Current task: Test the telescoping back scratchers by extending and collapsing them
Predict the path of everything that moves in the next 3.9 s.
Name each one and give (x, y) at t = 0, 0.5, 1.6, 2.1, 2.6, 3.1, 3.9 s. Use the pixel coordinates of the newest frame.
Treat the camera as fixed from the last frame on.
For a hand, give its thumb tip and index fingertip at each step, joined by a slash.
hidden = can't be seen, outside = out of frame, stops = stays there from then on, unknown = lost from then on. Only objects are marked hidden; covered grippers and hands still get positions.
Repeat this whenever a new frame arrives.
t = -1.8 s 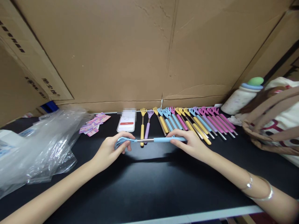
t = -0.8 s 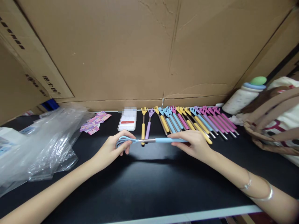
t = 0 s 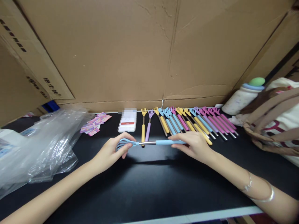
blue telescoping back scratcher: (152, 143) (152, 144) (151, 144) (150, 142) (156, 151) (158, 145) (153, 111)
left hand: (132, 144)/(133, 144) (132, 145)/(133, 144) (131, 145)/(133, 144) (128, 140)/(128, 136) (136, 154)/(140, 150) (131, 146)/(132, 144) (89, 114)/(88, 113)
right hand: (173, 145)/(171, 139) (172, 144)/(170, 141) (171, 144)/(171, 145) (170, 146)/(169, 142) (168, 152)/(165, 146) (171, 146)/(170, 143) (204, 110)/(203, 106)

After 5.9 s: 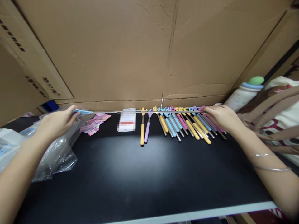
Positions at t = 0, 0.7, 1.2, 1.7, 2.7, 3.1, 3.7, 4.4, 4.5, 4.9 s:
blue telescoping back scratcher: (149, 112) (153, 120) (156, 119) (160, 140) (157, 146) (141, 131) (146, 139) (167, 115) (167, 118) (168, 129)
left hand: (81, 112)/(78, 116) (103, 121)/(105, 118) (106, 123)/(107, 121) (127, 143)/(128, 142) (131, 148)/(138, 144) (113, 132)/(115, 130) (118, 135)/(116, 138) (126, 143)/(134, 140) (130, 148)/(140, 143) (134, 151)/(145, 142)
right hand: (203, 114)/(202, 112) (187, 122)/(186, 121) (191, 121)/(189, 120) (172, 139)/(172, 139) (166, 147)/(163, 144) (174, 134)/(173, 133) (168, 145)/(165, 141) (183, 125)/(176, 125) (183, 127)/(175, 127) (179, 141)/(171, 135)

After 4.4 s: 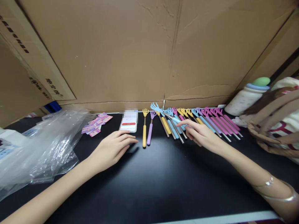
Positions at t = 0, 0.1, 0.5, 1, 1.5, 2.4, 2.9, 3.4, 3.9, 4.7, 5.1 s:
blue telescoping back scratcher: (170, 117) (170, 120) (171, 131) (169, 138) (167, 137) (155, 128) (156, 126) stops
left hand: (128, 146)/(136, 142) (132, 150)/(142, 145) (136, 153)/(147, 144) (153, 151)/(161, 138) (149, 145)/(156, 140) (147, 145)/(155, 140) (148, 145)/(155, 142) (149, 146)/(154, 142) (151, 156)/(149, 157) (151, 154)/(150, 155) (151, 154)/(150, 155)
right hand: (186, 128)/(178, 127) (186, 129)/(178, 129) (182, 144)/(173, 137) (179, 160)/(169, 144) (174, 160)/(169, 148) (156, 147)/(158, 141) (159, 141)/(160, 138) (159, 141)/(158, 138) (156, 154)/(161, 157) stops

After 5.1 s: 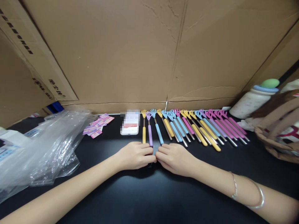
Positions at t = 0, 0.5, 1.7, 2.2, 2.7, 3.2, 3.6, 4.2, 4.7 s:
yellow-claw back scratcher with metal shaft: (165, 124) (165, 124) (165, 124) (163, 126) (163, 130) (165, 129) stops
yellow handle sleeve: (169, 128) (169, 128) (168, 127) (166, 130) (166, 133) (170, 137) (172, 139) (171, 135) (171, 137)
right hand: (159, 158)/(162, 160) (159, 158)/(163, 160) (173, 134)/(171, 134) (171, 139)/(169, 137) (168, 143)/(167, 142) (168, 143)/(169, 140) (171, 142)/(170, 139) (170, 139)/(169, 134) (173, 140)/(169, 135)

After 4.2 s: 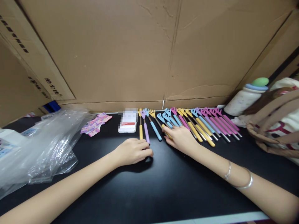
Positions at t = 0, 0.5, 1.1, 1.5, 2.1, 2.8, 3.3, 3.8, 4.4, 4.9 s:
yellow-claw back scratcher with metal shaft: (162, 126) (162, 128) (163, 125) (159, 122) (156, 125) (152, 136) (131, 126) (125, 139) (129, 135) (130, 133)
yellow handle sleeve: (167, 132) (167, 133) (165, 130) (161, 128) (157, 131) (157, 141) (167, 130) (166, 134) (170, 131) (172, 131)
left hand: (149, 153)/(149, 154) (150, 153)/(147, 155) (149, 152)/(147, 155) (149, 155)/(146, 156) (138, 131)/(145, 127) (139, 135)/(147, 132) (126, 127)/(132, 123) (123, 140)/(128, 135) (122, 132)/(132, 131) (126, 133)/(133, 130)
right hand: (167, 136)/(165, 131) (169, 137)/(166, 132) (170, 134)/(168, 133) (168, 134)/(165, 133) (167, 139)/(163, 140) (169, 146)/(168, 137) (177, 130)/(169, 125) (174, 134)/(169, 131) (179, 131)/(173, 128) (180, 131)/(174, 129)

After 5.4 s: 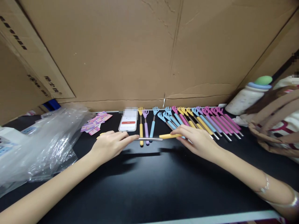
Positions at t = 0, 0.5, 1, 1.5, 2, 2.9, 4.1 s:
yellow-claw back scratcher with metal shaft: (131, 139) (132, 138) (132, 138) (132, 138) (131, 142) (137, 131) (136, 137)
yellow handle sleeve: (171, 136) (173, 135) (174, 136) (174, 138) (173, 145) (185, 135) (178, 139)
left hand: (127, 139)/(136, 136) (127, 139)/(135, 135) (129, 139)/(135, 135) (129, 140)/(135, 134) (125, 139)/(139, 137) (121, 131)/(118, 127) (121, 136)/(121, 135)
right hand: (180, 138)/(173, 135) (181, 137)/(174, 134) (181, 139)/(174, 136) (179, 140)/(173, 137) (177, 142)/(173, 145) (185, 138)/(181, 134) (177, 138)/(176, 142)

